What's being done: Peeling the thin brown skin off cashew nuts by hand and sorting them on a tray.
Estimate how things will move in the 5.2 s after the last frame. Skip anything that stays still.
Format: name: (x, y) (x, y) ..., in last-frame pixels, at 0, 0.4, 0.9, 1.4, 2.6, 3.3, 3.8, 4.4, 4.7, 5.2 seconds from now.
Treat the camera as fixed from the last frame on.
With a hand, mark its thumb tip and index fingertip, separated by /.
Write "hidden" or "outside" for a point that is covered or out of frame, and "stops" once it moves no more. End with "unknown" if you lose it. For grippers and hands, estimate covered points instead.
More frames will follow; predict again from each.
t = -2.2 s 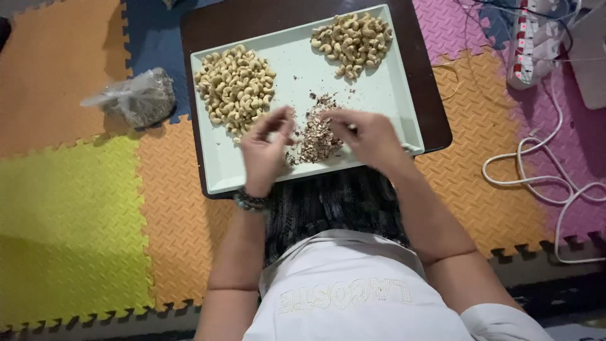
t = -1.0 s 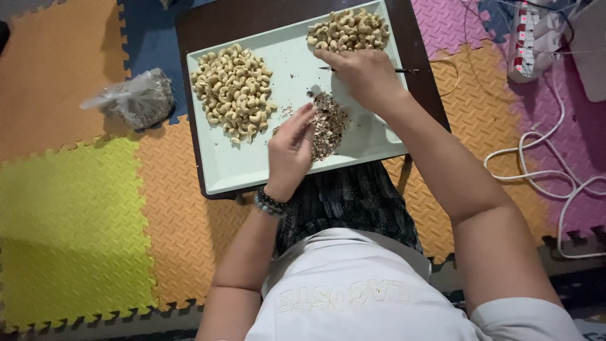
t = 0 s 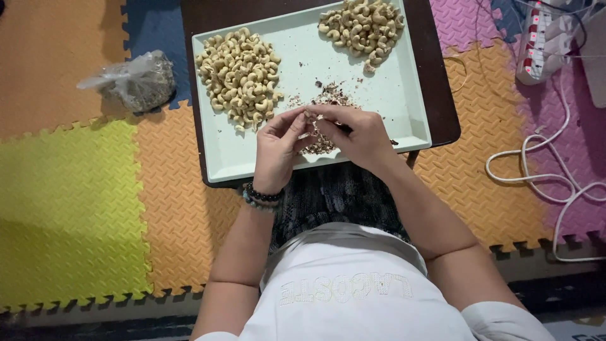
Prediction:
right hand: (318, 124)/(310, 110) (320, 127)/(311, 111) (321, 122)/(311, 114) (325, 125)/(314, 111) (319, 129)/(312, 108) (320, 125)/(310, 110) (321, 122)/(311, 105) (330, 116)/(319, 102) (321, 124)/(311, 107) (319, 123)/(308, 112)

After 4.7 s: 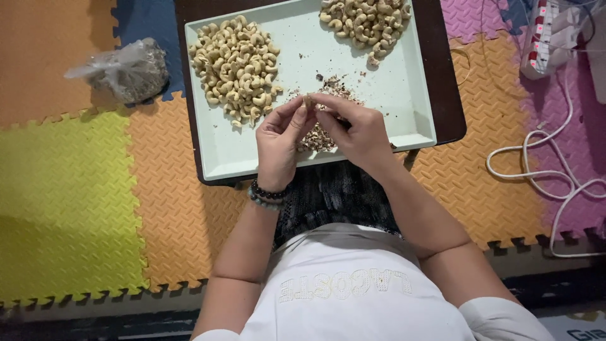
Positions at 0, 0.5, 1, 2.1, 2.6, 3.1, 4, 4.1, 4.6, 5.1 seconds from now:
thin black peeling knife: (347, 124) (345, 127) (344, 127) (353, 121) (412, 80) (403, 77) (383, 116) (384, 115) (360, 127) (358, 135)
cashew nut: (373, 61) (373, 61) (373, 61) (373, 61) (377, 58) (344, 70) (279, 92) (271, 91) (317, 110) (316, 112)
left hand: (304, 108)/(302, 99) (301, 107)/(299, 98) (302, 108)/(299, 98) (315, 108)/(301, 92) (271, 92)/(265, 76) (338, 120)/(325, 87) (276, 94)/(279, 84) (268, 93)/(270, 83) (319, 115)/(317, 97) (318, 122)/(311, 103)
right hand: (320, 114)/(310, 96) (318, 114)/(307, 101) (317, 113)/(307, 100) (325, 108)/(314, 91) (374, 71)/(375, 34) (370, 64)/(358, 43) (346, 109)/(345, 73) (350, 103)/(348, 71) (331, 114)/(322, 100) (327, 121)/(318, 109)

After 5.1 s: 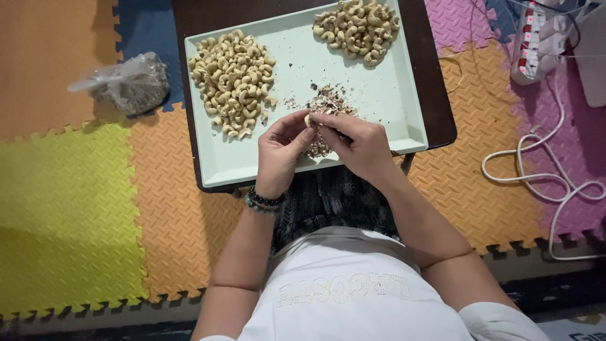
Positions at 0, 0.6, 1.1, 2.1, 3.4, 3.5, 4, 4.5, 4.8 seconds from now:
left hand: (312, 130)/(306, 112) (311, 129)/(301, 113) (296, 119)/(298, 114) (306, 126)/(302, 116) (302, 124)/(300, 111) stops

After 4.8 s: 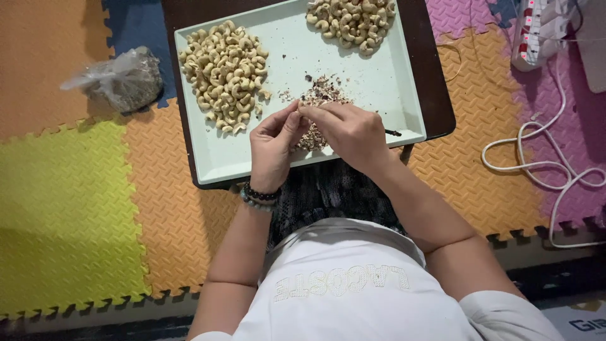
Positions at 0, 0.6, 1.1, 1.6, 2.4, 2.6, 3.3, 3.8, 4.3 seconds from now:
left hand: (295, 115)/(295, 104) (297, 114)/(297, 99) (300, 115)/(301, 101) (300, 117)/(297, 103) (303, 117)/(301, 103) (305, 119)/(304, 104) (306, 118)/(305, 104) (303, 116)/(304, 101) (307, 117)/(305, 102)
right hand: (312, 116)/(299, 107) (314, 117)/(305, 105) (318, 108)/(307, 102) (319, 117)/(308, 105) (315, 116)/(309, 107) (317, 111)/(308, 105) (318, 116)/(307, 106) (320, 118)/(312, 105) (324, 112)/(314, 102)

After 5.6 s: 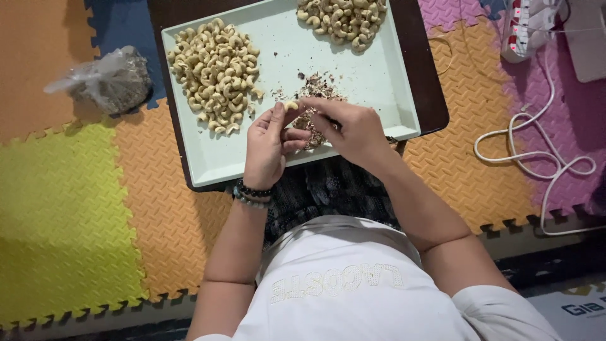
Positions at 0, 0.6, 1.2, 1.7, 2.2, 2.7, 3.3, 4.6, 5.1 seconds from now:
thin black peeling knife: (345, 127) (407, 50) (352, 103) (342, 126) (341, 127) (338, 130) (340, 127) (343, 124) (346, 123)
cashew nut: (291, 105) (235, 96) hidden hidden hidden hidden hidden hidden hidden
left hand: (278, 105)/(292, 110) (247, 98)/(241, 85) (300, 107)/(298, 90) (290, 111)/(290, 100) (297, 115)/(291, 99) (301, 119)/(293, 100) (302, 115)/(295, 97) (303, 119)/(296, 104) (296, 112)/(294, 103)
right hand: (316, 116)/(303, 101) (362, 45)/(358, 5) (306, 113)/(293, 66) (312, 118)/(300, 96) (309, 121)/(298, 100) (310, 118)/(300, 107) (309, 118)/(301, 103) (308, 120)/(298, 101) (312, 113)/(298, 104)

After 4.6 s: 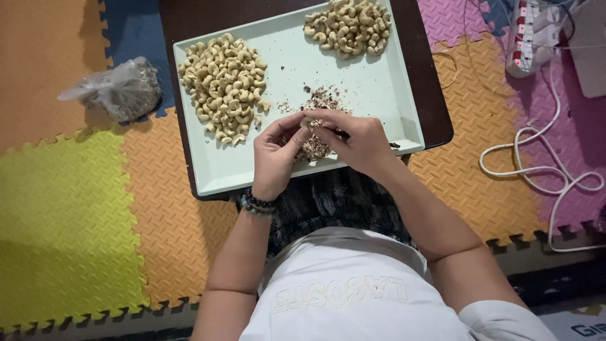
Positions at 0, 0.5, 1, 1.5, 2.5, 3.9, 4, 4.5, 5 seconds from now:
left hand: (310, 129)/(304, 114) (303, 123)/(302, 113) stops
right hand: (315, 130)/(306, 112) (319, 124)/(306, 115) (316, 128)/(307, 111) (317, 125)/(308, 116) (316, 127)/(307, 118) (319, 121)/(308, 114) (321, 118)/(313, 112) (318, 119)/(310, 112) (318, 123)/(310, 117)

